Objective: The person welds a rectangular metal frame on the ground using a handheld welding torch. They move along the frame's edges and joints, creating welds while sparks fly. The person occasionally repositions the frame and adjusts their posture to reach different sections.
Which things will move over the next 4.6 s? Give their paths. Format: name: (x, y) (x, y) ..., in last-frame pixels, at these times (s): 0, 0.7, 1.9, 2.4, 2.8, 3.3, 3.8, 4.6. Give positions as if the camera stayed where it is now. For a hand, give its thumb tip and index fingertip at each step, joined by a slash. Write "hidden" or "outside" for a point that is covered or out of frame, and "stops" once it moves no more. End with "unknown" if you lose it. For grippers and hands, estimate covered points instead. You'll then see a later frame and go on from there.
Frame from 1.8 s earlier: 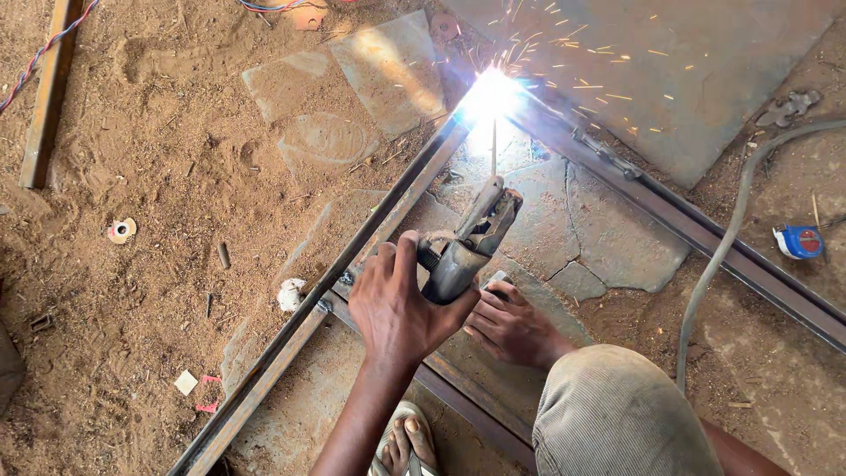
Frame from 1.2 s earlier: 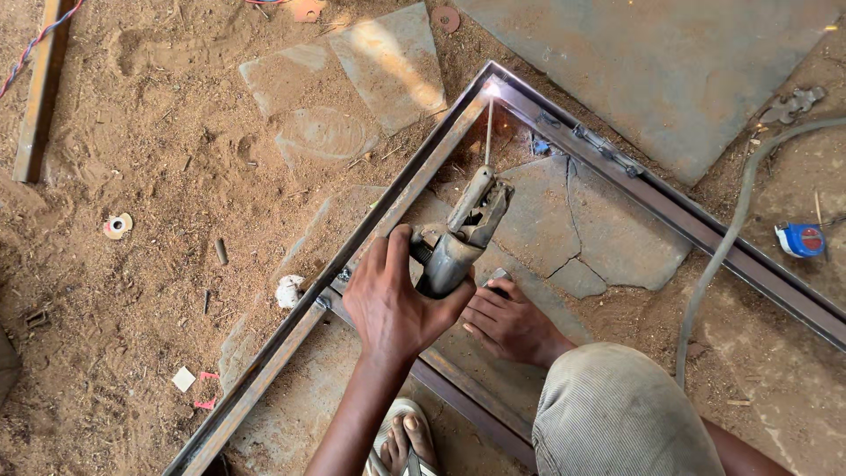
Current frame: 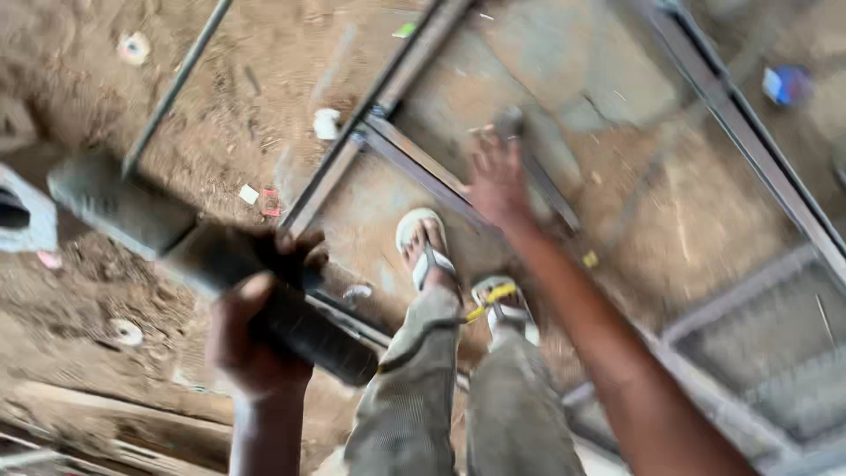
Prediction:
welding torch (electrode holder with rod and cable): (211, 262) outside (740, 456) (645, 392) (629, 378) (621, 369) (621, 370) (614, 365)
left hand: (263, 290)/(265, 241) outside (718, 469)/(755, 445) (638, 416)/(683, 407) (619, 399)/(664, 391) (615, 390)/(657, 384) stops
right hand: (435, 178)/(450, 131) outside/(557, 459) (697, 456)/(676, 413) (655, 384)/(626, 363) (636, 374)/(616, 356) (624, 362)/(605, 346) (623, 362)/(609, 348) (613, 355)/(595, 340)

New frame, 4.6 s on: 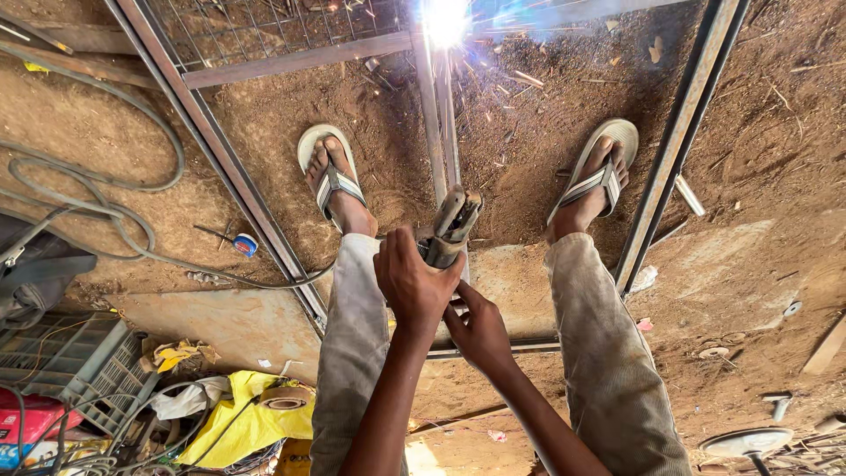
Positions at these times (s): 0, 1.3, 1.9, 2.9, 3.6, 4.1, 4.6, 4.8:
welding torch (electrode holder with rod and cable): (448, 235) (447, 233) (446, 229) (447, 228) (447, 224) (447, 223) (449, 222) (434, 222)

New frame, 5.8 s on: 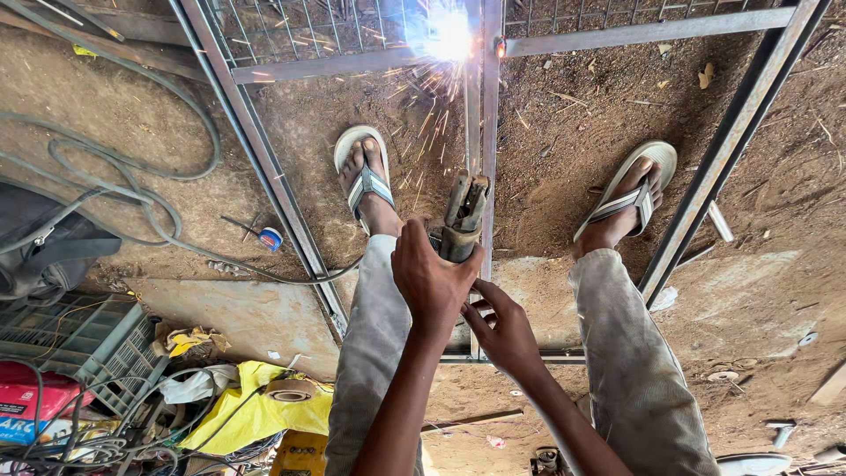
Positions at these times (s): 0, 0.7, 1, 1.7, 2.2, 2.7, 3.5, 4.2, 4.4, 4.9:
welding torch (electrode holder with rod and cable): (461, 225) (462, 225) (461, 225) (457, 224) (455, 223) (455, 222) (517, 236) (728, 205) (738, 196) (741, 190)
left hand: (484, 242)/(429, 222) (483, 242)/(432, 232) (483, 242)/(428, 225) (480, 240)/(421, 218) (478, 238)/(423, 220) (477, 240)/(421, 218) (535, 253)/(489, 229) (753, 216)/(722, 159) (758, 211)/(729, 154) (763, 205)/(732, 149)
right hand: (455, 304)/(462, 273) (459, 305)/(464, 274) (459, 307)/(464, 274) (459, 307)/(464, 277) (456, 306)/(461, 276) (456, 306)/(462, 278) (498, 288)/(497, 270) (686, 246)/(667, 237) (680, 247)/(672, 231) (673, 247)/(670, 234)

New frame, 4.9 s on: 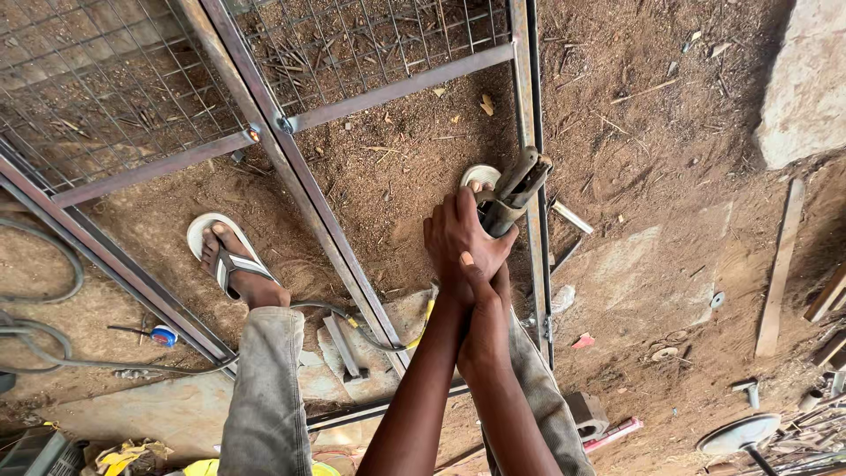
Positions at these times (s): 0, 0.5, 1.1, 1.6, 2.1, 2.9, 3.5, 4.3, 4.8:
welding torch (electrode holder with rod and cable): (509, 200) (511, 198) (513, 195) (516, 194) (512, 195) (518, 191) (519, 191) (439, 207) (46, 356)
left hand: (525, 210)/(475, 171) (525, 211)/(478, 173) (527, 210)/(477, 169) (527, 211)/(475, 168) (527, 207)/(479, 173) (528, 215)/(477, 175) (528, 212)/(478, 173) (459, 227)/(394, 198) (41, 326)/(16, 337)
right hand: (470, 263)/(489, 247) (472, 260)/(485, 243) (473, 259)/(491, 244) (473, 259)/(488, 242) (472, 259)/(490, 241) (475, 258)/(487, 235) (474, 261)/(490, 233) (415, 276)/(440, 233) (64, 418)/(104, 332)

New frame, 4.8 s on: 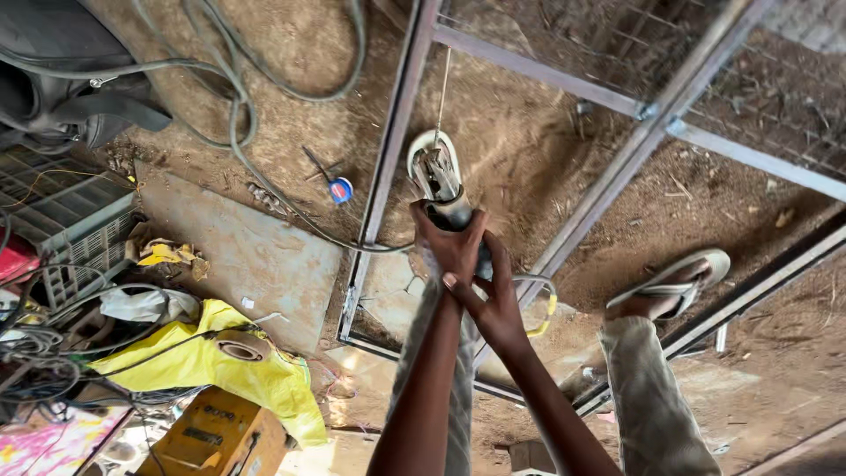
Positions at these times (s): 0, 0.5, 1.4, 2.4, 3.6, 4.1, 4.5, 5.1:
welding torch (electrode holder with rod and cable): (443, 194) (416, 176) (416, 165) (418, 162) (416, 161) (415, 160) stops
left hand: (497, 178)/(418, 157) (453, 167)/(395, 150) (449, 168)/(404, 155) (451, 170)/(404, 158) (447, 162)/(395, 149) (446, 166)/(399, 154) (446, 163)/(399, 151) (439, 146)/(399, 139)
right hand: (434, 260)/(477, 203) (399, 239)/(451, 190) (396, 227)/(448, 190) (400, 229)/(453, 195) (395, 223)/(444, 189) (392, 221)/(444, 186) (394, 219)/(445, 183) (390, 220)/(445, 178)

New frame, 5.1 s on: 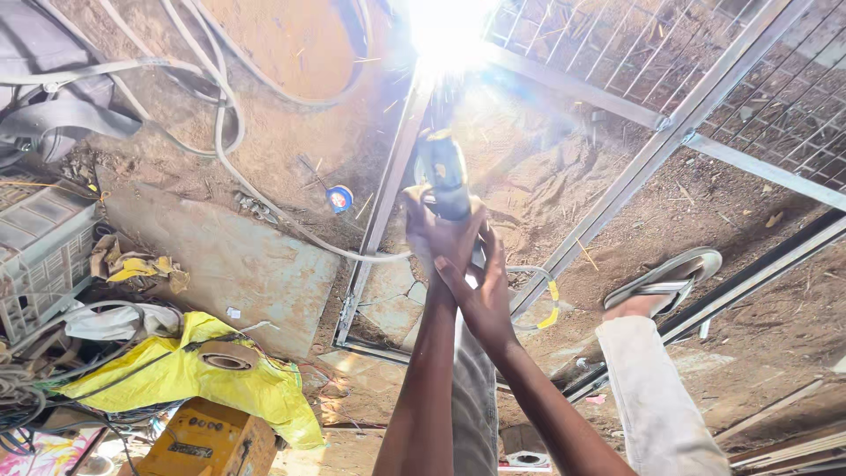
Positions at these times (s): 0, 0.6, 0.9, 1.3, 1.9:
welding torch (electrode holder with rod and cable): (447, 182) (681, 212) outside outside hidden
left hand: (484, 173)/(433, 161) (760, 174)/(652, 116) outside outside unknown
right hand: (431, 250)/(479, 200) (748, 319)/(733, 260) outside outside outside

